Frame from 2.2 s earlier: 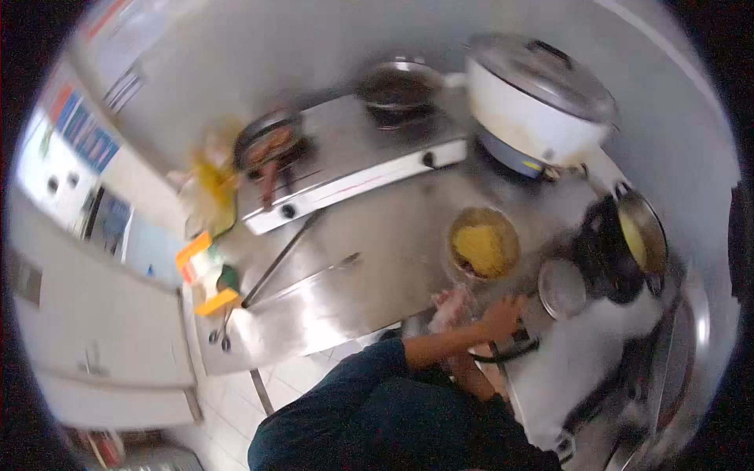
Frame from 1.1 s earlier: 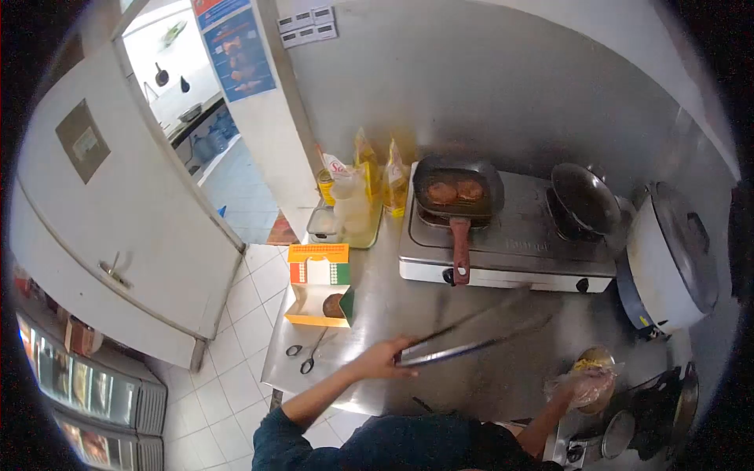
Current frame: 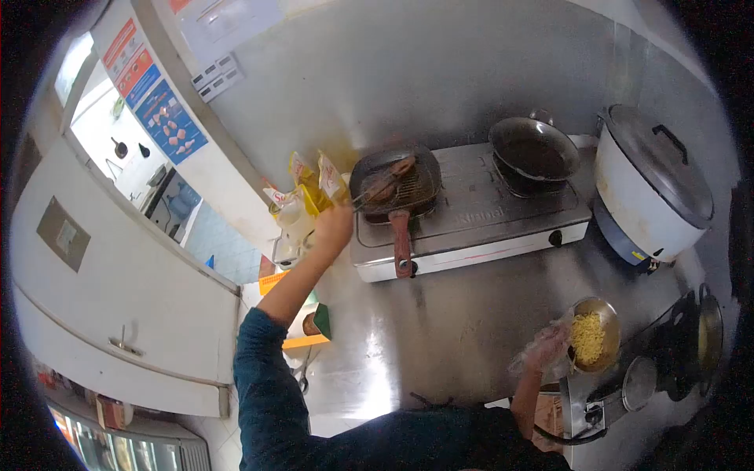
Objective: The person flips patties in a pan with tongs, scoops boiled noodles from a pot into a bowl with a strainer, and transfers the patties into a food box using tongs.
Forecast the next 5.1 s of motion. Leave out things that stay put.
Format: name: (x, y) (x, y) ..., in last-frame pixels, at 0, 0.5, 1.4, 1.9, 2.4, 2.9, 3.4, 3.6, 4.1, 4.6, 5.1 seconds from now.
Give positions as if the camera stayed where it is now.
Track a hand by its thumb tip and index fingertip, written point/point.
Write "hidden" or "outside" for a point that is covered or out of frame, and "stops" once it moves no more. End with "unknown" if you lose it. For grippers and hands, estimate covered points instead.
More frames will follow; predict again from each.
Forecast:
long metal tongs: (366, 195) (343, 213) (335, 212) (304, 216) (302, 221) (326, 215) (335, 207) (330, 203) (350, 203) (356, 194) (370, 189)
round brown patty: (379, 193) (379, 193) (379, 193) (379, 193) (379, 193) (379, 193) (387, 174) (384, 164) (406, 168) (409, 168) (408, 160)
left hand: (346, 216)/(345, 210) (328, 239)/(328, 239) (335, 221)/(335, 205) (301, 251)/(289, 224) (289, 247)/(285, 220) (313, 219)/(311, 215) (312, 229)/(313, 218) (305, 230)/(307, 215) (325, 222)/(330, 203) (324, 214)/(333, 193) (347, 209)/(348, 198)
right hand: (566, 327)/(557, 326) (544, 318)/(535, 318) (415, 282)/(420, 275) (412, 282)/(419, 282) (409, 280)/(414, 284) (437, 292)/(435, 298) (444, 318)/(443, 321) (451, 316)/(450, 322) (452, 318)/(449, 323) (456, 318)/(448, 329) (462, 325)/(456, 332)

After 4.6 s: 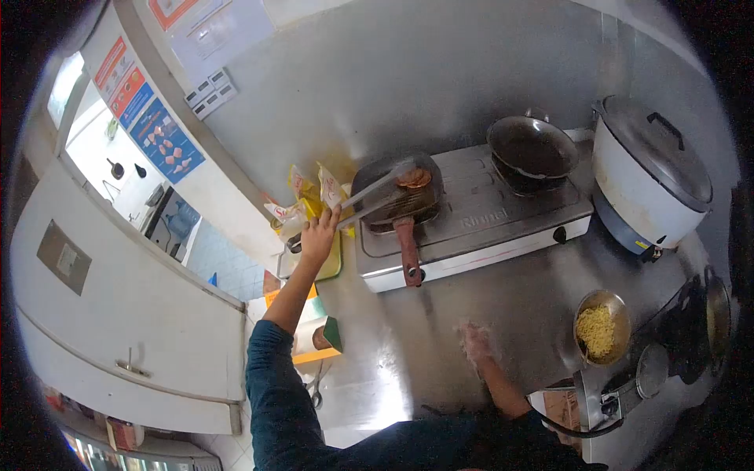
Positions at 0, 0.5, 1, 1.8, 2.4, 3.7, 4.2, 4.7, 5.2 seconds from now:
long metal tongs: (359, 205) (373, 199) (364, 213) (364, 217) stops
round brown patty: (418, 180) (414, 171) (402, 165) (402, 174) (402, 170) (397, 161) (401, 162) (401, 166) (391, 160)
round brown patty: (411, 175) (409, 167) (395, 164) (395, 173) (396, 169) (391, 160) (395, 161) (395, 165) (385, 159)
left hand: (328, 227)/(336, 206) (351, 221)/(351, 210) (352, 242)/(346, 235) (355, 247)/(351, 238) (359, 251)/(354, 245) (355, 255)/(350, 252) (360, 257)/(352, 250) stops
right hand: (467, 322)/(459, 333) (473, 328)/(467, 335) (469, 324)/(460, 334) (471, 327)/(464, 332) (476, 325)/(470, 331) (478, 321)/(467, 330) stops

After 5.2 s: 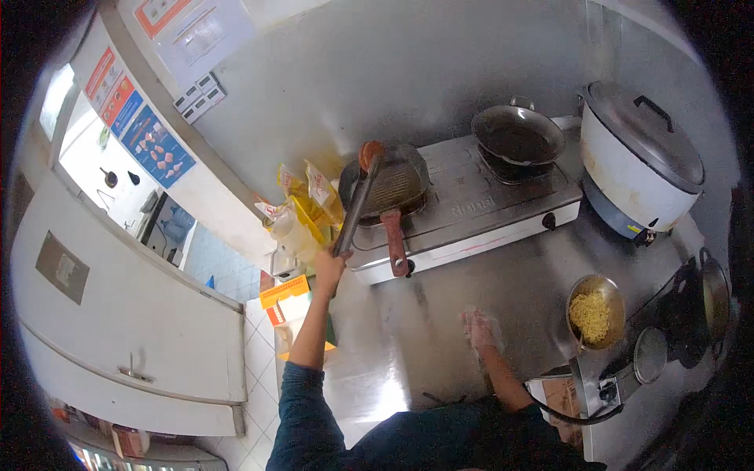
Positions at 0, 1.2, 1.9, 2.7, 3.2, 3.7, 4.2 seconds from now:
long metal tongs: (352, 213) (356, 218) (334, 203) (342, 214) (336, 240) (269, 376) (256, 372)
round brown patty: (376, 154) (376, 162) (357, 131) (370, 147) (364, 166) (275, 316) (293, 338)
round brown patty: (368, 153) (368, 161) (348, 130) (361, 147) (356, 167) (267, 318) (289, 335)
left hand: (350, 254)/(343, 246) (355, 257)/(347, 247) (338, 244)/(331, 238) (340, 253)/(334, 246) (334, 275)/(328, 267) (280, 416)/(268, 406) (243, 391)/(241, 376)
right hand: (474, 308)/(462, 318) (476, 313)/(466, 314) (473, 314)/(466, 319) (474, 310)/(462, 315) (462, 306)/(450, 313) (403, 336)/(397, 345) (381, 340)/(375, 350)

